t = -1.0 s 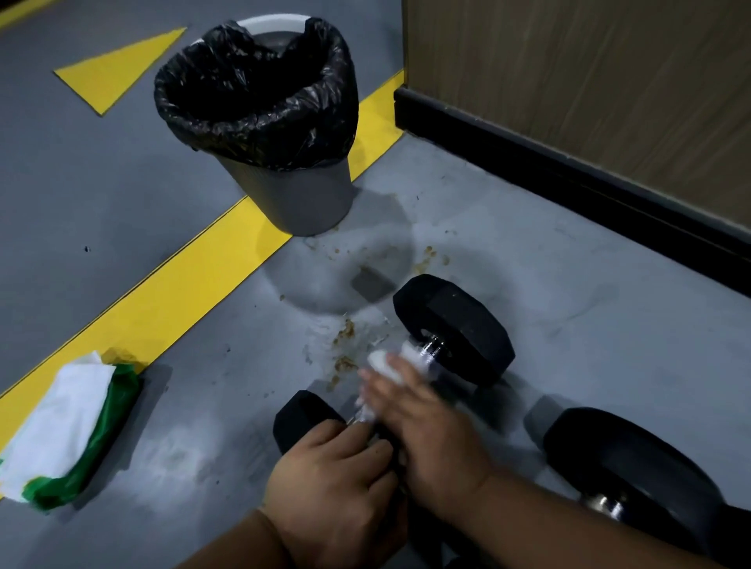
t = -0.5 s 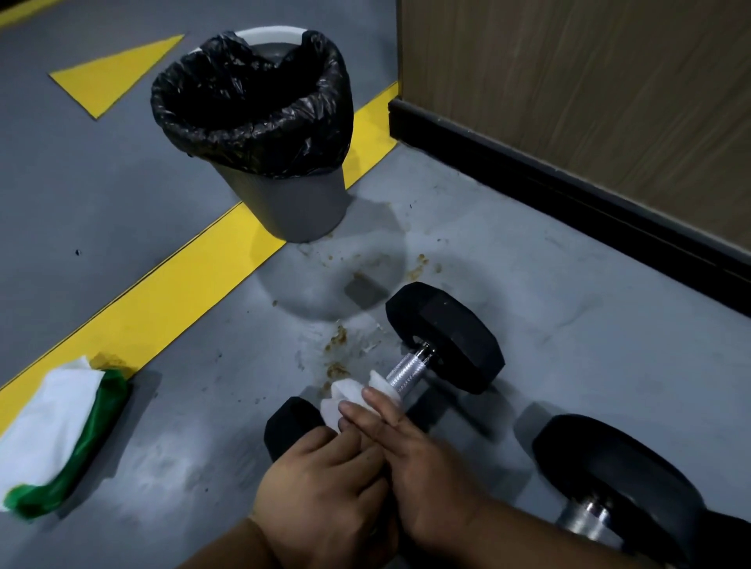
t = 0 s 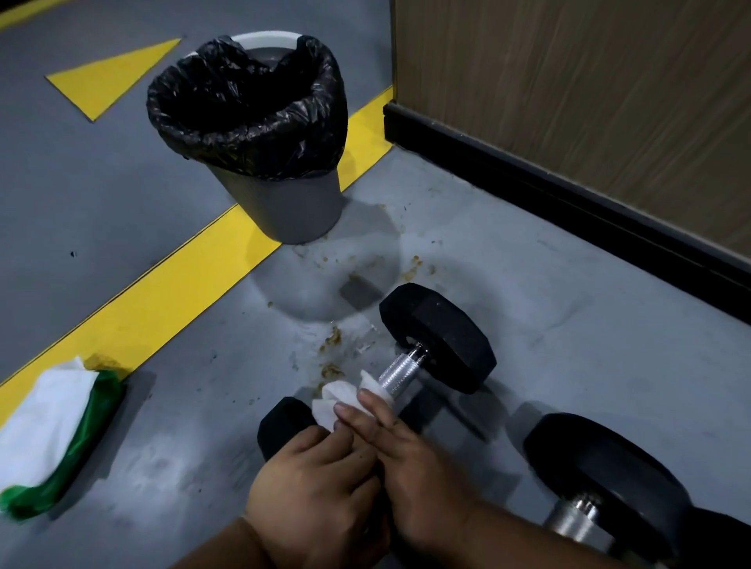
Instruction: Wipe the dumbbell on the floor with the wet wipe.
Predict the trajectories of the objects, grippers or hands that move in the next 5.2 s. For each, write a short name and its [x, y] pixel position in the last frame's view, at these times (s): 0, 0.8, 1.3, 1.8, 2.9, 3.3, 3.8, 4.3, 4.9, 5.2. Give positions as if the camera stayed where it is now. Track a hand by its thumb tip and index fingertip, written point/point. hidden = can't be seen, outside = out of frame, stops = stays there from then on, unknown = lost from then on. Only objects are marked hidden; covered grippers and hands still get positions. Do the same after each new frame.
black dumbbell with chrome handle: [377, 392] [377, 397] [374, 399] [373, 401] [371, 403] [374, 407] [383, 415] [400, 424] stops
white wet wipe: [347, 398] [389, 358] [390, 359] [388, 357] [360, 393] [364, 397] [369, 407] [378, 417] [405, 402] [384, 417]
left hand: [388, 485]/[361, 485] [391, 490]/[360, 496] [388, 493]/[359, 493] [389, 498]/[361, 496] [359, 484]/[341, 456] [370, 508]/[360, 467] [386, 531]/[362, 488] [403, 561]/[379, 524] [402, 560]/[368, 531] [401, 560]/[374, 524]
right hand: [369, 458]/[336, 415] [409, 409]/[372, 371] [402, 408]/[370, 367] [400, 415]/[369, 374] [400, 455]/[345, 420] [396, 476]/[340, 428] [415, 487]/[353, 441] [417, 504]/[366, 481] [461, 437]/[398, 388] [412, 478]/[365, 439]

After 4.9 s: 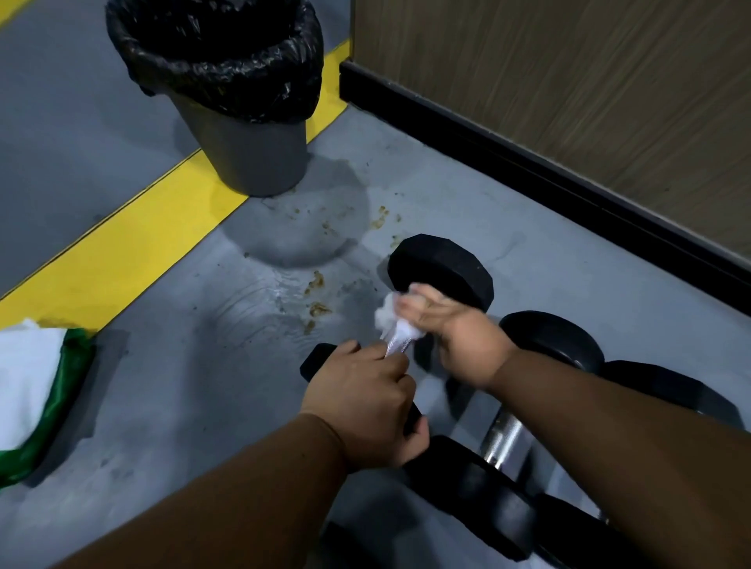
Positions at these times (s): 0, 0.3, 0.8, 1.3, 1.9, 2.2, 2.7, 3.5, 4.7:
black dumbbell with chrome handle: [402, 330] [403, 328] [403, 327] [406, 326] [407, 328] [408, 328] [417, 342] [421, 341] hidden
white wet wipe: [397, 320] [382, 333] [381, 331] [381, 333] [377, 336] [401, 312] [413, 320] [393, 343] [272, 103]
left hand: [418, 424]/[388, 410] [418, 423]/[392, 405] [418, 417]/[394, 403] [418, 415]/[395, 402] [421, 414]/[396, 402] [423, 413]/[396, 405] [444, 420]/[419, 428] [442, 419]/[423, 424] [302, 112]/[310, 79]
right hand: [444, 341]/[391, 308] [410, 375]/[367, 352] [414, 384]/[370, 357] [408, 384]/[369, 356] [421, 379]/[371, 353] [419, 372]/[376, 328] [447, 357]/[402, 316] [427, 366]/[391, 343] [316, 118]/[275, 48]

